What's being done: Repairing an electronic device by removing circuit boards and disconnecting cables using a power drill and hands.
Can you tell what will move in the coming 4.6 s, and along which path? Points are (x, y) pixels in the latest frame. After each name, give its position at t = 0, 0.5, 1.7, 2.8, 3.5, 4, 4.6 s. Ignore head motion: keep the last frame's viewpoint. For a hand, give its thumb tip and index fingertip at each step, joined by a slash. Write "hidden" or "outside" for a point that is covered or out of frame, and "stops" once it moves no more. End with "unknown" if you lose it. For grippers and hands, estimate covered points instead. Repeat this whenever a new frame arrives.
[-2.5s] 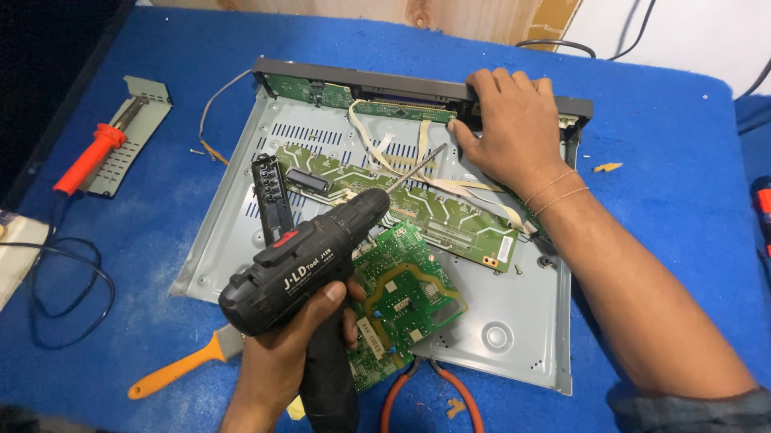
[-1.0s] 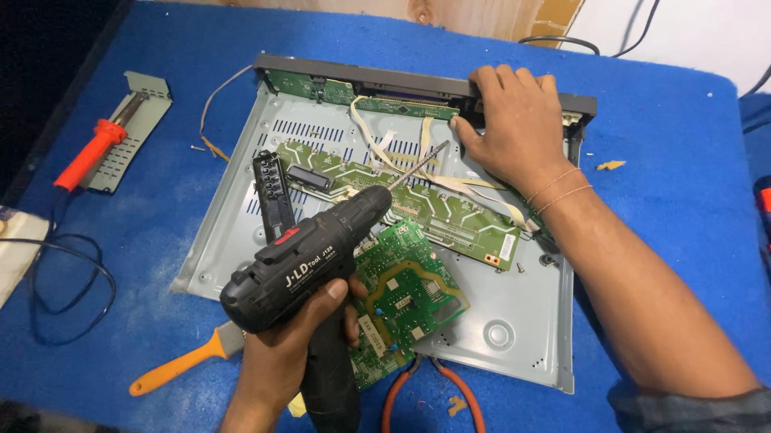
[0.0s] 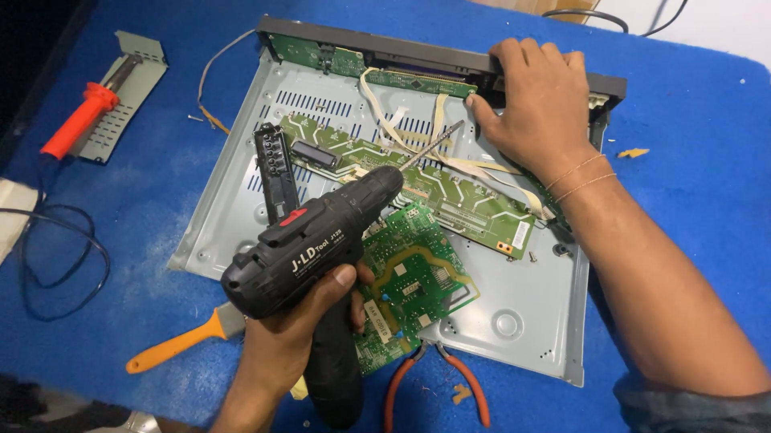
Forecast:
left hand: (348, 272)/(368, 281) (348, 269)/(358, 267) (349, 271)/(359, 271) (350, 270)/(359, 270) (348, 271)/(357, 264) stops

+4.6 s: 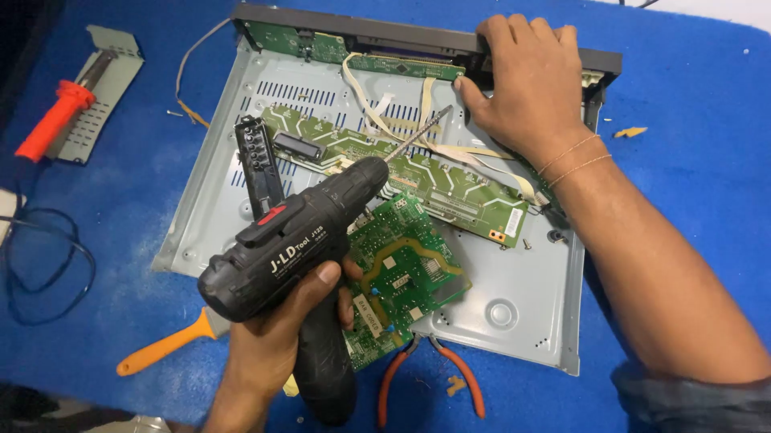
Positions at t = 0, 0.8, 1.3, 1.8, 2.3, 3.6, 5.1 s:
black cordless drill: (295, 245) (295, 244) (294, 243) (295, 245) (296, 246) (302, 210) (297, 211)
left hand: (331, 268)/(342, 260) (333, 268)/(344, 270) (333, 267)/(350, 273) (333, 269)/(349, 274) (334, 268)/(345, 274) (347, 237)/(345, 222) (335, 238)/(333, 213)

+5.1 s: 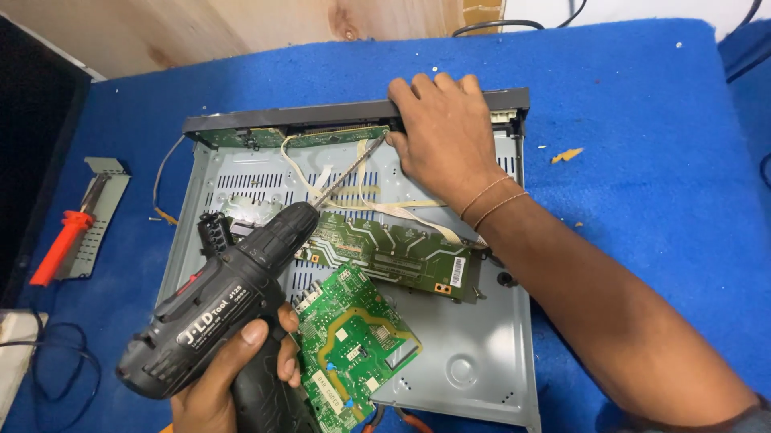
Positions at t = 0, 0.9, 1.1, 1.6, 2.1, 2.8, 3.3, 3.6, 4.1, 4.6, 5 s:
left hand: (259, 327)/(266, 297) (260, 324)/(271, 298) (257, 327)/(271, 302) (259, 325)/(257, 288) (259, 326)/(268, 295) (266, 330)/(281, 305) (264, 328)/(275, 308) (264, 326)/(275, 306) (262, 328)/(265, 297) (264, 327)/(271, 296) (262, 328)/(263, 295)

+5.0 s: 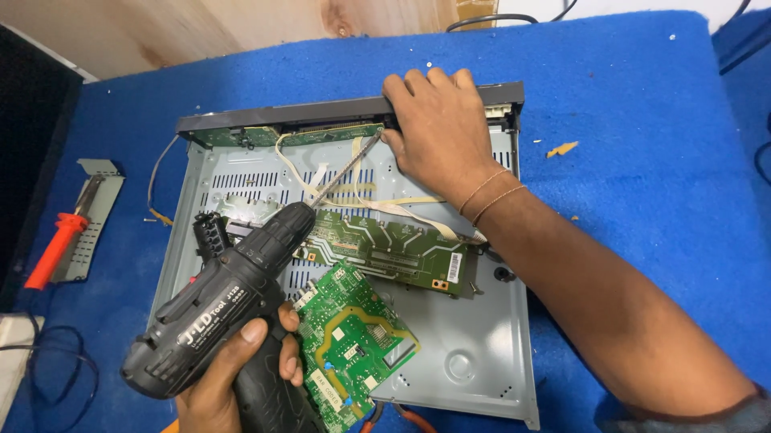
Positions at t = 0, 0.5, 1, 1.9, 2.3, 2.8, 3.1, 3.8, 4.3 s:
left hand: (257, 326)/(258, 293) (259, 326)/(269, 308) (261, 324)/(265, 291) (260, 325)/(267, 292) (259, 317)/(269, 292) (261, 319)/(281, 305) (260, 322)/(281, 313) (262, 330)/(277, 308) (262, 329)/(281, 320)

